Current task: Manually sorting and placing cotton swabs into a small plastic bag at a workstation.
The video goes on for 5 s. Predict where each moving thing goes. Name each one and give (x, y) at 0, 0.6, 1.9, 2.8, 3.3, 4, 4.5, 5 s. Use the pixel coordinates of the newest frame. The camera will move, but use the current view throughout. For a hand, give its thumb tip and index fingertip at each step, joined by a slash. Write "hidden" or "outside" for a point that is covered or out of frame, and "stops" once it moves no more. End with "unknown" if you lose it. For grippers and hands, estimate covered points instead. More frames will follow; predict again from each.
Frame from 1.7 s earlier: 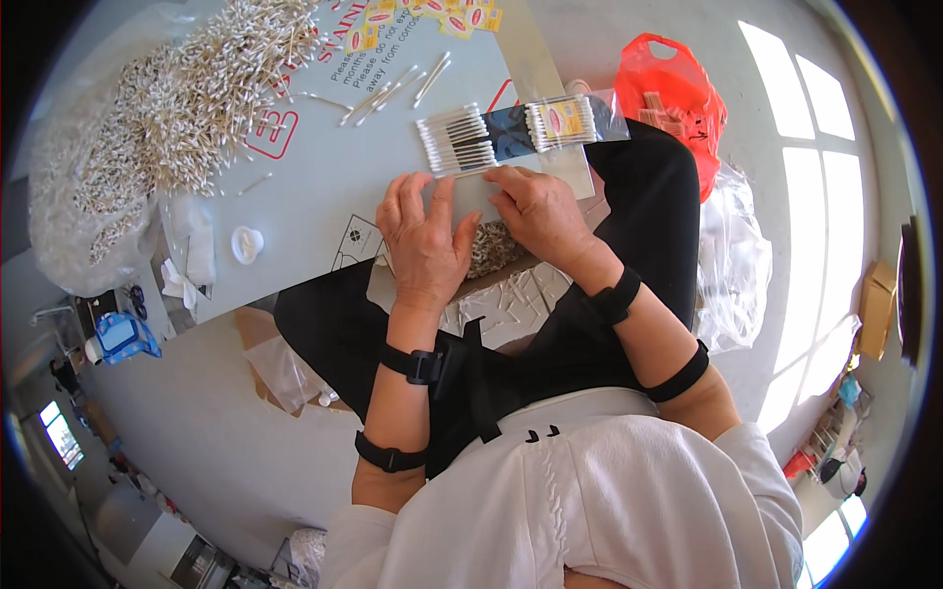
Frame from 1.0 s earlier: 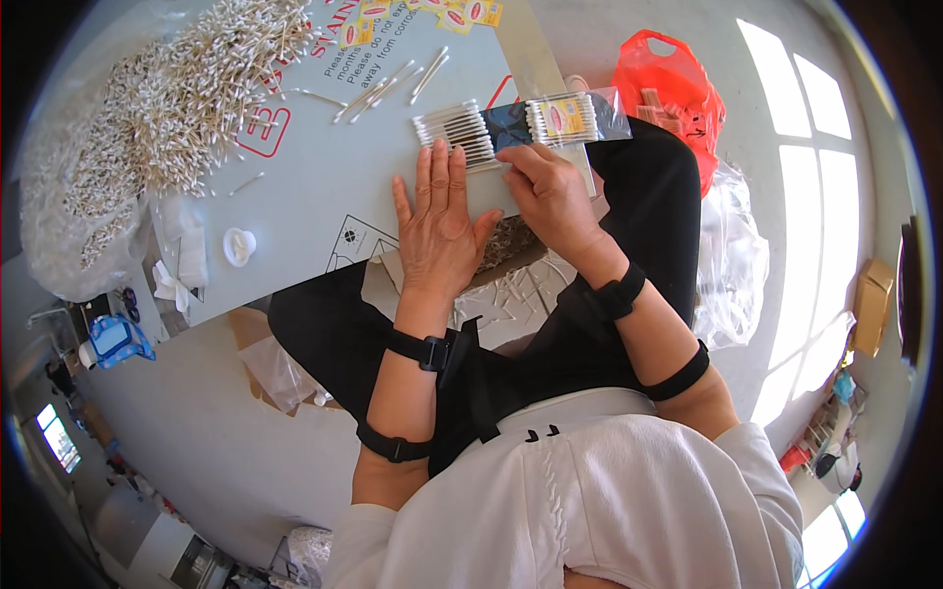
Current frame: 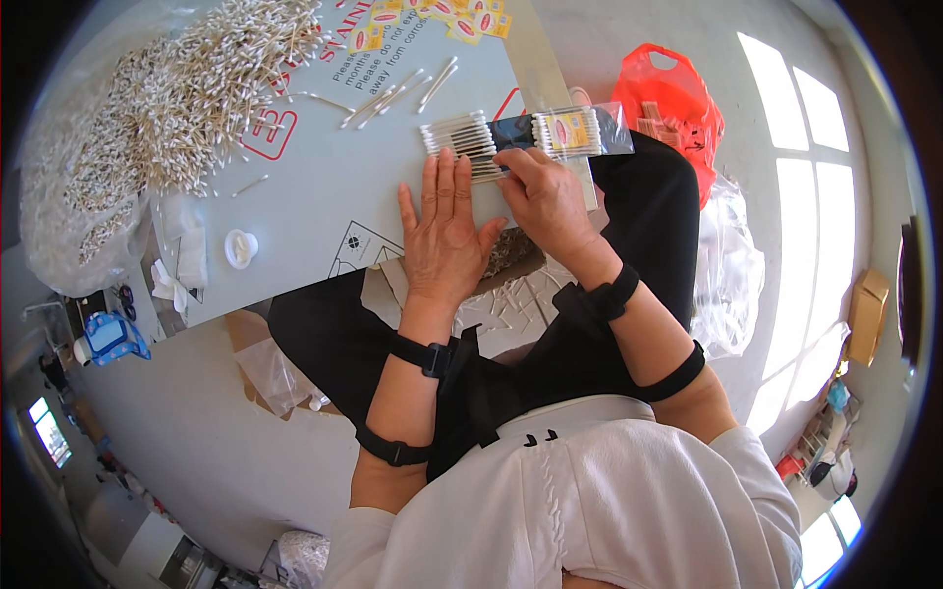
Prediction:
row of cotton swabs: (461, 144) (461, 145) (466, 147) (475, 156) (472, 161) (474, 152) (472, 155) (482, 150)
right hand: (507, 179)/(502, 159) (501, 161)/(495, 140) (494, 148)/(488, 139) (487, 119)/(480, 115) (485, 115)/(479, 104) (513, 118)/(494, 101) (510, 115)/(493, 94) (520, 114)/(508, 94)

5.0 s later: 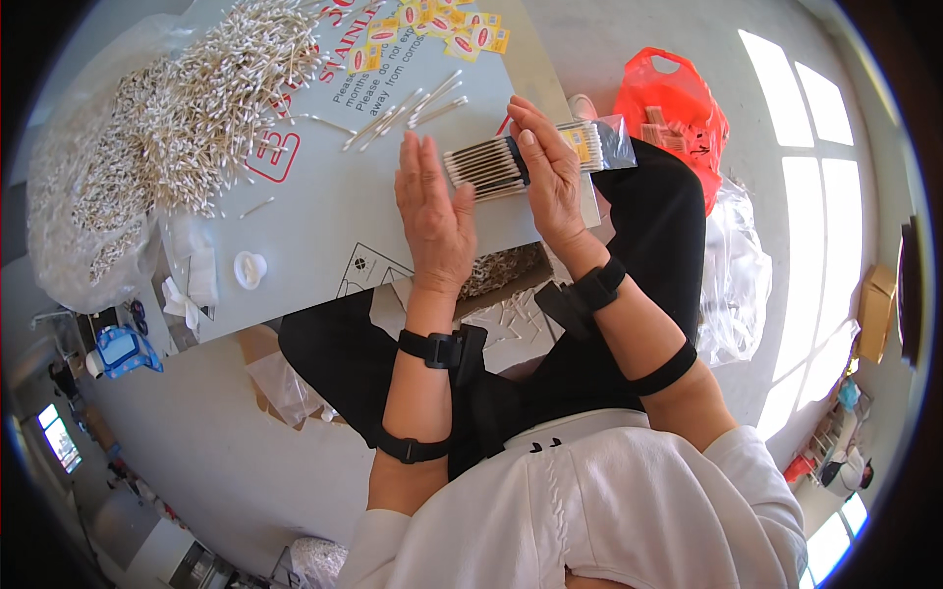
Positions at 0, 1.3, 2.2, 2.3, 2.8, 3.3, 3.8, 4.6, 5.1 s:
left hand: (468, 181)/(420, 137) (507, 191)/(477, 138) unknown
right hand: (520, 132)/(508, 111) (525, 209)/(510, 160) (518, 192)/(501, 145) (544, 168)/(535, 137) (535, 229)/(519, 196) (530, 162)/(527, 149) (513, 238)/(500, 205) (507, 228)/(494, 190) (503, 226)/(492, 186)

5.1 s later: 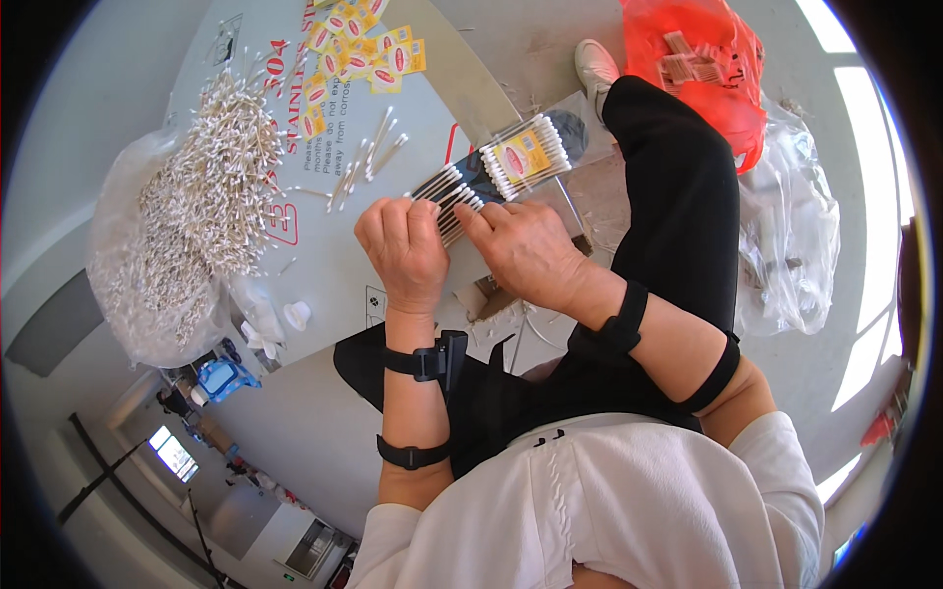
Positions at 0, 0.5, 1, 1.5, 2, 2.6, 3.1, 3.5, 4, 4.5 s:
single cotton swab: hidden (459, 244) (464, 263) (470, 261) (465, 233) (464, 231) (465, 236) (470, 236) stops
small bunch of cotton swabs: (361, 162) (361, 162) (361, 162) (361, 162) (361, 162) (381, 139) (363, 157) stops
left hand: (431, 209)/(429, 207) (450, 242)/(446, 246) (453, 263)/(451, 264) (458, 273)/(457, 276) (437, 252)/(431, 249) (393, 162)/(389, 159) (423, 178)/(422, 180) (386, 214)/(366, 180) (388, 205)/(377, 169) (446, 203)/(420, 181)
right hand: (490, 243)/(466, 208) (466, 242)/(449, 242) (469, 255)/(453, 254) (479, 241)/(466, 238) (502, 222)/(494, 219) (500, 231)/(489, 226) (499, 231)/(489, 226) (481, 186)/(463, 148) (467, 152)/(446, 119) (484, 156)/(474, 148)

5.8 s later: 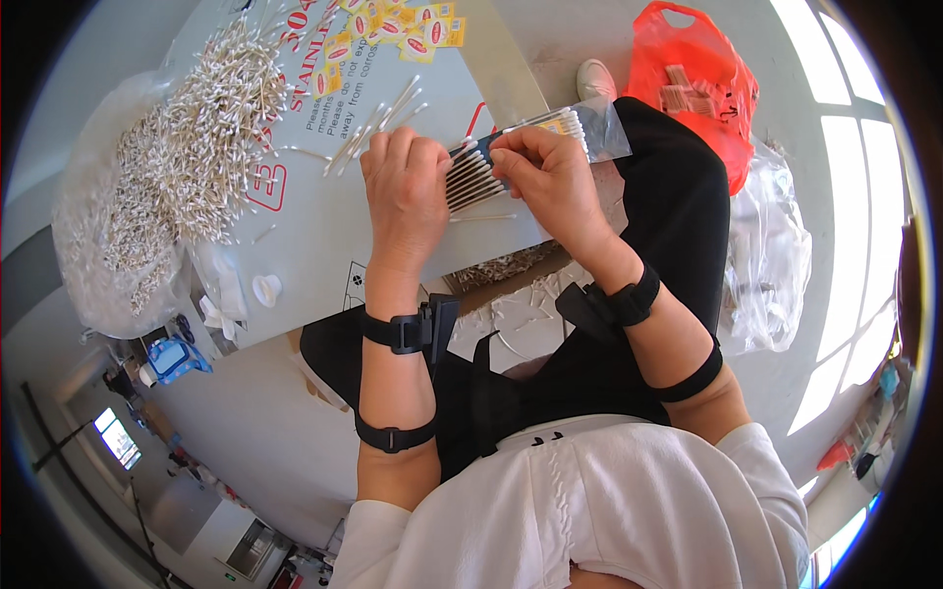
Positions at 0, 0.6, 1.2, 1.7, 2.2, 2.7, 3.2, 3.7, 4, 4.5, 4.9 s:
row of cotton swabs: (470, 175) (459, 176) (459, 176) (459, 176) (459, 176) (459, 176) (466, 174) (456, 182) (452, 184) (452, 182) (467, 175)
single cotton swab: (471, 152) (471, 166) (464, 189) (470, 231) hidden hidden hidden hidden hidden hidden hidden
small bunch of cotton swabs: (373, 125) (373, 125) (373, 125) (373, 125) (373, 125) (400, 103) (364, 130) stops
left hand: (444, 162)/(441, 161) (456, 175)/(452, 174) (442, 194)/(444, 189) (453, 232)/(452, 230) (486, 281)/(481, 279) (399, 125)/(396, 118) (454, 167)/(445, 153) (463, 185)/(425, 146) (389, 167)/(380, 132) (383, 197)/(357, 165) (497, 208)/(444, 152)
right hand: (492, 156)/(494, 161) (491, 149)/(483, 157) (492, 176)/(475, 179) (498, 223)/(481, 221) (556, 161)/(547, 170) (534, 174)/(529, 186) (519, 170)/(504, 152) (492, 143)/(472, 116) (477, 139)/(462, 109) (497, 165)/(484, 117) (502, 196)/(469, 142)

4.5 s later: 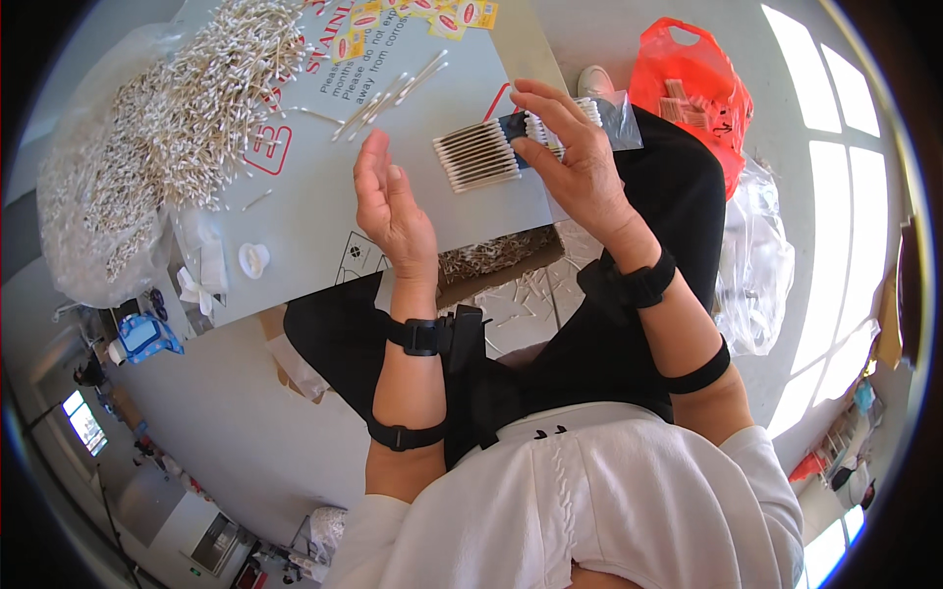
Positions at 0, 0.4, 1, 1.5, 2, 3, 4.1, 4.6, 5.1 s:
row of cotton swabs: (476, 155) (486, 152) (509, 143) (527, 137) (520, 140) hidden hidden hidden hidden
small bunch of cotton swabs: (385, 99) (385, 99) (385, 99) (385, 99) (385, 99) (385, 99) (382, 97) (443, 117) (439, 161)
left hand: (403, 162)/(377, 129) (511, 188)/(466, 127) unknown
right hand: (522, 143)/(516, 96) (516, 178)/(493, 121) (556, 131)/(549, 79) (556, 134)/(546, 88) (608, 92)/(596, 75) (632, 90)/(633, 75) (471, 166)/(471, 162) (479, 180)/(477, 166) (473, 180)/(462, 133)

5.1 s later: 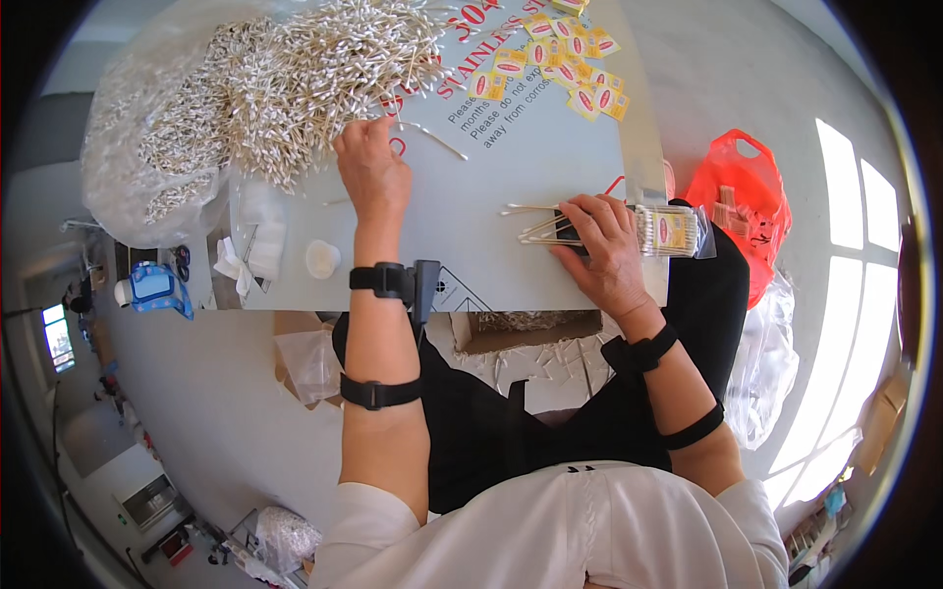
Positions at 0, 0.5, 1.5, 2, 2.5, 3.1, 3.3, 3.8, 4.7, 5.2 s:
small bunch of cotton swabs: (539, 225) (543, 230) (535, 229) (538, 230) (543, 231) (560, 226) stops
few cotton swabs: hidden hidden (505, 135) (528, 154) (539, 163) (558, 185) stops
pinch of cotton swabs: hidden hidden hidden hidden hidden hidden hidden hidden (510, 142) (507, 205)
left hand: (393, 146)/(394, 124) (380, 99)/(382, 92) (473, 133)/(466, 129) (495, 149)/(493, 143) (524, 181)/(522, 156) (530, 176)/(519, 142) (538, 180)/(525, 145) (360, 126)/(336, 139) (510, 167)/(497, 160) (488, 210)/(479, 199)
right hand: (560, 250)/(566, 206) (565, 250)/(571, 214) (562, 248)/(566, 212) (561, 250)/(566, 213) (562, 247)/(568, 211) (589, 186)/(593, 150) (586, 191)/(587, 156) (604, 188)/(604, 158) stops

